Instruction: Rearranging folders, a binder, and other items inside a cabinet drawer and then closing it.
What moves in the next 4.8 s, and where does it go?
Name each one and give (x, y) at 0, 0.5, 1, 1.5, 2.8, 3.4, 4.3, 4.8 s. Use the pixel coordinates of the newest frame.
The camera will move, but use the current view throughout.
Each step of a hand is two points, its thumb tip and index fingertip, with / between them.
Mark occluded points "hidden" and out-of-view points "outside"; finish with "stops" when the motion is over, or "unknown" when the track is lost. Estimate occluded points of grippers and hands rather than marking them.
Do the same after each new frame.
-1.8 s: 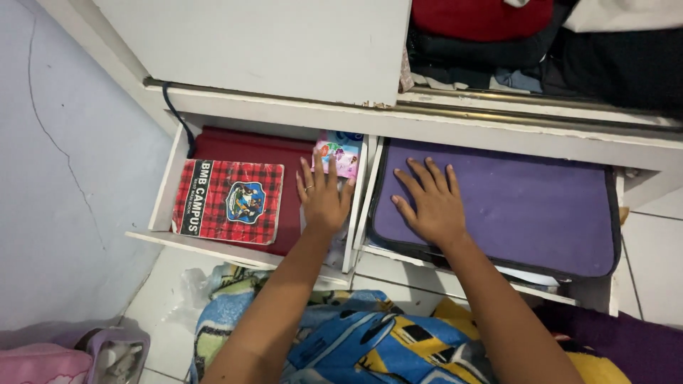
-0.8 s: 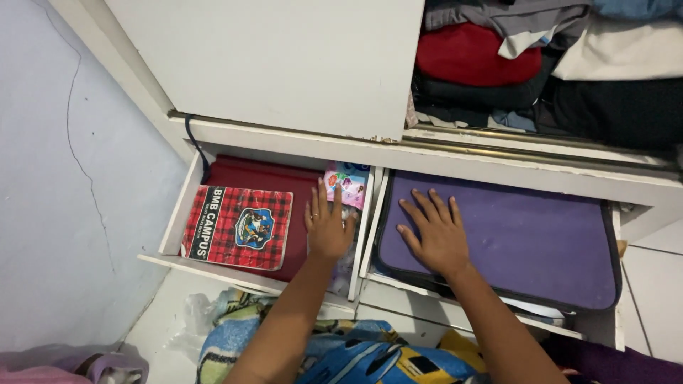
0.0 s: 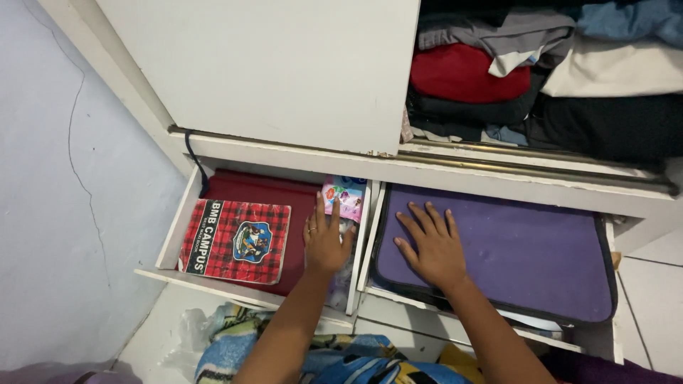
left hand: (354, 228)/(336, 199) (354, 230)/(337, 200) (354, 229)/(345, 201) (353, 230)/(344, 202) (353, 228)/(348, 201) (352, 225)/(348, 200) (350, 227)/(330, 198) (394, 251)/(386, 219)

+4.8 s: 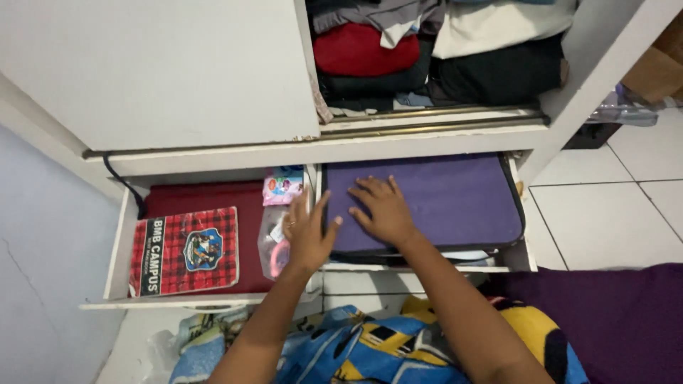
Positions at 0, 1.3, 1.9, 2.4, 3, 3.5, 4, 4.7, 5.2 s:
orange notebook: hidden hidden hidden outside (378, 225) (390, 215) (368, 200) (366, 190) (366, 188)
left hand: (339, 222)/(327, 195) (417, 255)/(416, 221) (498, 287)/(503, 250) (439, 247)/(439, 216) (363, 224)/(353, 208) (374, 226)/(337, 191) (349, 211)/(342, 191) (348, 226)/(344, 200) (348, 226)/(341, 200)

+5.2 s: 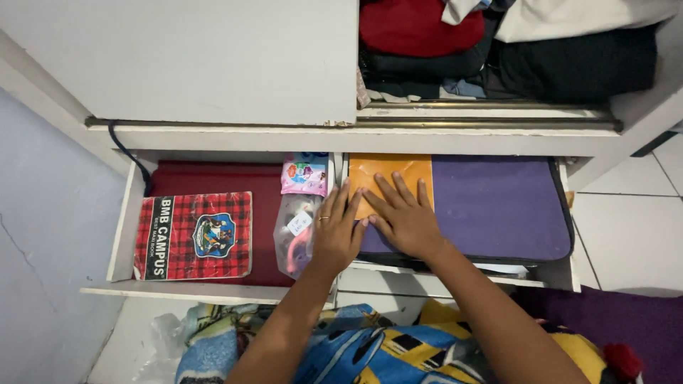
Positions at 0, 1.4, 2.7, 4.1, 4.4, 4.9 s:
orange notebook: (390, 179) (384, 171) (380, 174) (395, 161) stops
purple zippered binder: (459, 208) (459, 190) (462, 192) (478, 175) stops
white drawer with missing front panel: (459, 228) (465, 222) (466, 220) (459, 218) (459, 201) (452, 198)
left hand: (366, 220)/(360, 190) (385, 258)/(372, 199) (374, 223)/(357, 189) (374, 222)/(370, 203) (381, 198)/(376, 181) (350, 207)/(334, 187)
right hand: (368, 219)/(365, 191) (391, 215)/(386, 184) (400, 266)/(366, 207) (574, 233)/(579, 214) (593, 194)/(587, 180) (547, 213)/(552, 219)

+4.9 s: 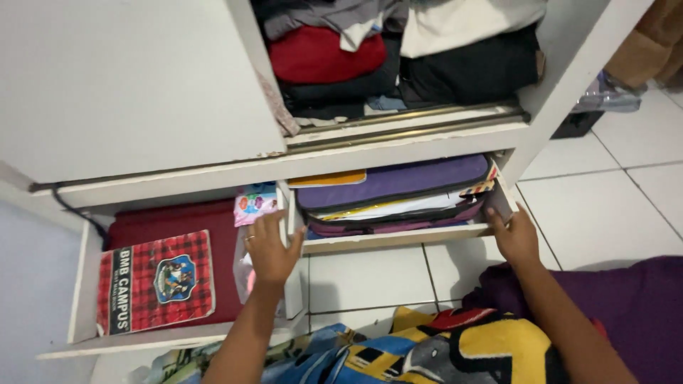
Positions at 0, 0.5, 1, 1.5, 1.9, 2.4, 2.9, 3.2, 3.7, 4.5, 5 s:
white drawer with missing front panel: (398, 208) (397, 205) (398, 204) (401, 208) (402, 208) (403, 201) (403, 197) (399, 193) (403, 189) stops
empty clear plastic bag: outside outside outside outside outside outside outside outside outside outside (44, 380)
left hand: (303, 231)/(284, 215) (296, 235)/(286, 225) (307, 229)/(290, 209) (306, 230)/(296, 206) (303, 232)/(303, 210) (301, 232)/(302, 212) (303, 232)/(299, 213) (305, 231)/(301, 212) (213, 280)/(196, 259) (189, 362)/(189, 357) outside
right hand: (493, 208)/(501, 212) (497, 217)/(504, 227) (492, 207)/(512, 197) (419, 232)/(417, 210) (353, 247)/(330, 219) (354, 231)/(327, 209) (346, 220)/(325, 215) (355, 208)/(323, 206) (312, 247)/(305, 235) (271, 336)/(261, 322) (273, 336)/(262, 323)

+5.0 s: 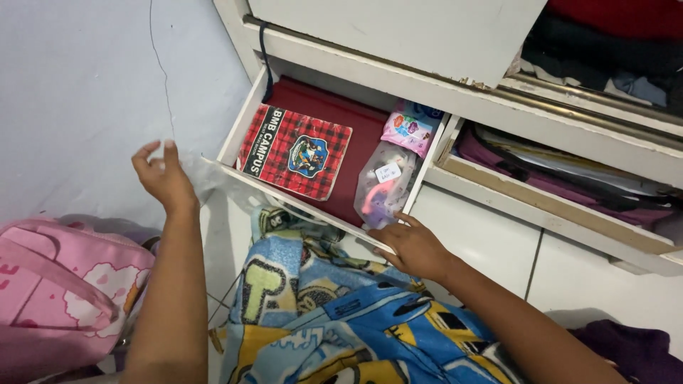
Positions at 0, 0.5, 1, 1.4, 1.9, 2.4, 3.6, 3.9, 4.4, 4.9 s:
white drawer with handle: (329, 160) (329, 160) (329, 160) (329, 160) (325, 152) (331, 143) (331, 144) (330, 136) (331, 127) (327, 121)
empty clear plastic bag: (211, 179) (320, 109) (360, 109) (368, 103) stops
left hand: (170, 144)/(158, 145) (289, 120)/(277, 116) (375, 156)/(377, 128) (339, 146)/(337, 125) (285, 145)/(254, 124) (308, 128)/(297, 103) (367, 172)/(356, 181) (334, 164)/(306, 138) (311, 163)/(286, 164) (321, 152)/(290, 144)
right hand: (373, 251)/(367, 234) (374, 251)/(367, 235) (376, 250)/(369, 233) (374, 251)/(368, 235) (382, 229)/(379, 208) (395, 210)/(384, 190) (404, 221)/(384, 209) (409, 194)/(399, 182) (372, 185)/(351, 172) (341, 154)/(329, 135)

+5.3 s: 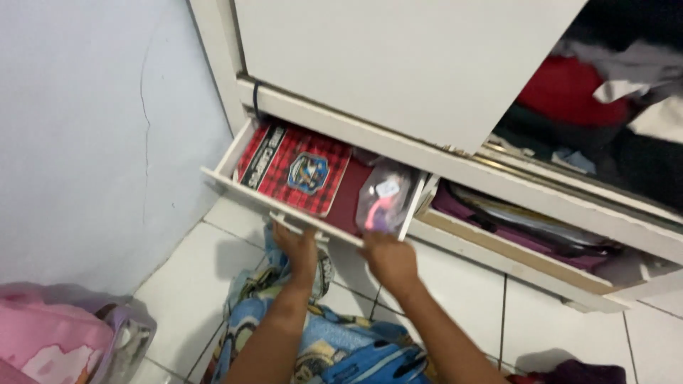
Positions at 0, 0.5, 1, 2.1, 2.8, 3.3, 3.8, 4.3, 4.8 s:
white drawer with handle: (322, 183) (317, 198) (318, 196) (321, 187) (324, 192) (319, 187) stops
left hand: (314, 228)/(285, 214) (287, 240)/(293, 234) (283, 224)/(282, 235) (310, 217)/(288, 223) (321, 227)/(302, 229) (314, 219)/(293, 228) (322, 203)/(301, 211) (305, 206)/(304, 214) (309, 192)/(300, 206)
right hand: (364, 251)/(369, 239) (362, 272)/(366, 267) (363, 263)/(368, 254) (374, 242)/(379, 227) (375, 254)/(377, 246) (375, 243)/(379, 223) (381, 229)/(384, 214) (381, 243)/(383, 232) (396, 233)/(399, 218)

